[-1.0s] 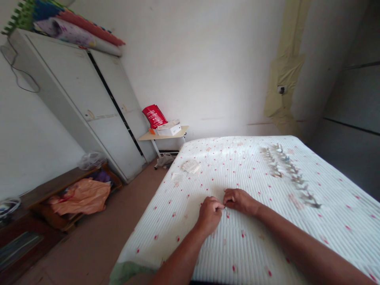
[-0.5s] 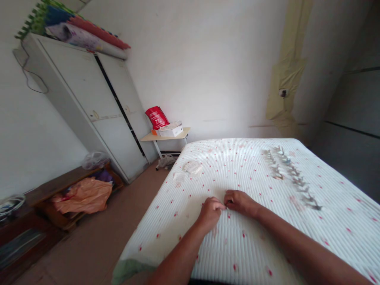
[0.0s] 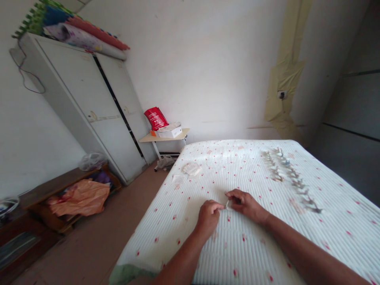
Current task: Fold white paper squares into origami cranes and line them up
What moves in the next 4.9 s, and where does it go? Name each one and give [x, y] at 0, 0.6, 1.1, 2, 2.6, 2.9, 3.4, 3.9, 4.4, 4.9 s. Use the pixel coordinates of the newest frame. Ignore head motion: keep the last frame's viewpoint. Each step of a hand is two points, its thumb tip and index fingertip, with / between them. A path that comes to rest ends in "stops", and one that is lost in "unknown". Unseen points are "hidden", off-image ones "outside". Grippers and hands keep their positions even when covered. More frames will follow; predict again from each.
left hand: [215, 212]/[225, 209] [213, 212]/[224, 209] [218, 211]/[227, 211] [221, 212]/[228, 209] [221, 212]/[224, 211] [224, 212]/[225, 211] [224, 212]/[225, 212] [221, 213]/[225, 209] [215, 212]/[221, 209] [213, 212]/[221, 210]
right hand: [234, 206]/[228, 199] [234, 210]/[228, 213] [232, 211]/[228, 213] [231, 212]/[231, 214] [232, 212]/[230, 213] [232, 213]/[230, 215] [232, 214]/[229, 214] [233, 216]/[229, 214] [234, 216]/[230, 215] [244, 209]/[234, 209]

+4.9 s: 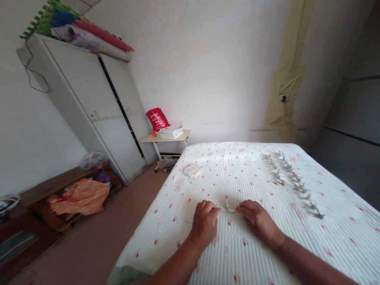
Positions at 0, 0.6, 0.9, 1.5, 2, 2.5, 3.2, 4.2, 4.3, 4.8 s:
left hand: [214, 214]/[222, 213] [218, 210]/[222, 209] [226, 209]/[224, 204] [224, 210]/[228, 207] [226, 210]/[228, 210] [224, 208]/[228, 209] [218, 209]/[222, 212] stops
right hand: [245, 212]/[235, 212] [243, 211]/[233, 212] [233, 208]/[234, 208] [232, 212]/[233, 214] [233, 212]/[234, 214] [233, 210]/[231, 212] [231, 210]/[230, 214] stops

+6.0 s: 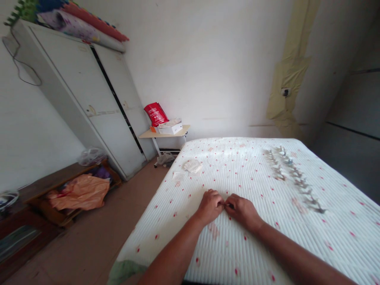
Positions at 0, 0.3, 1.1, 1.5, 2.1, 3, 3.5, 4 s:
white paper crane: [224, 203] [221, 203] [223, 207] [222, 204] [221, 204] [223, 203] [223, 203] [238, 195]
left hand: [222, 205]/[223, 207] [216, 206]/[221, 199] [225, 216]/[221, 212] [218, 210]/[219, 208] [219, 212]/[218, 207] [220, 207]/[220, 207] [221, 207]/[220, 207] [237, 197]/[237, 197]
right hand: [229, 205]/[228, 208] [230, 206]/[227, 207] [237, 201]/[224, 202] [237, 203]/[225, 204] [240, 200]/[232, 202] [251, 214]/[244, 219] [251, 215]/[244, 219] [267, 223]/[259, 228]

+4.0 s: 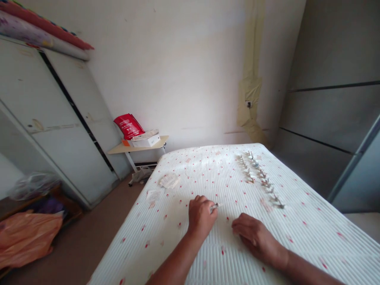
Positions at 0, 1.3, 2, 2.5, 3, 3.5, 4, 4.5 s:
white paper crane: [214, 207] [254, 188] stops
left hand: [214, 209]/[214, 209] [252, 191]/[252, 191] [253, 190]/[252, 189] [247, 193]/[247, 190] [198, 202]/[203, 200] [169, 183]/[168, 179] [173, 183]/[172, 180] [169, 179]/[171, 177]
right hand: [241, 232]/[235, 238] [284, 203]/[276, 201] [268, 215]/[261, 217] [265, 219]/[261, 224] unknown

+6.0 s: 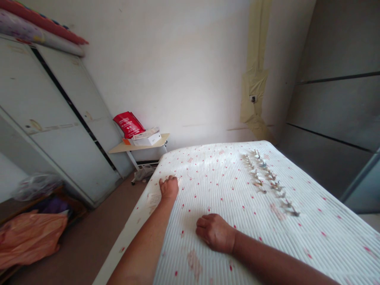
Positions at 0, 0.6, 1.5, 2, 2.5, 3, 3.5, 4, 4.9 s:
white paper square: [175, 181] [173, 180] [175, 179] [181, 183] [195, 206] [200, 210] [204, 218] [205, 216] [200, 209]
left hand: [173, 181]/[175, 182] [176, 182]/[176, 183] [174, 180]/[176, 180] [177, 181]/[177, 182] [193, 201]/[190, 192] [194, 207]/[195, 198] [201, 222]/[205, 220] [199, 218]/[203, 220] [193, 218]/[201, 213]
right hand: [198, 235]/[204, 238] [198, 235]/[203, 238] [198, 235]/[203, 238] [201, 231]/[204, 237] [211, 214]/[201, 207] [206, 215]/[209, 218] [209, 218]/[209, 220] [214, 210]/[212, 215] [209, 205]/[211, 207]

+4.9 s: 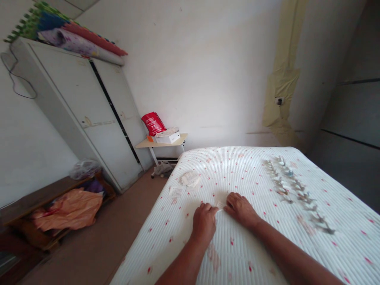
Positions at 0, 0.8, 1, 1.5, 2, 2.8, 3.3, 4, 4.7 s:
left hand: [211, 214]/[219, 211] [215, 218]/[218, 211] [214, 219]/[218, 213] [214, 220]/[220, 214] [214, 220]/[218, 213] [214, 219]/[218, 214] [212, 211]/[211, 208] [215, 206]/[216, 205] [218, 209]/[219, 212]

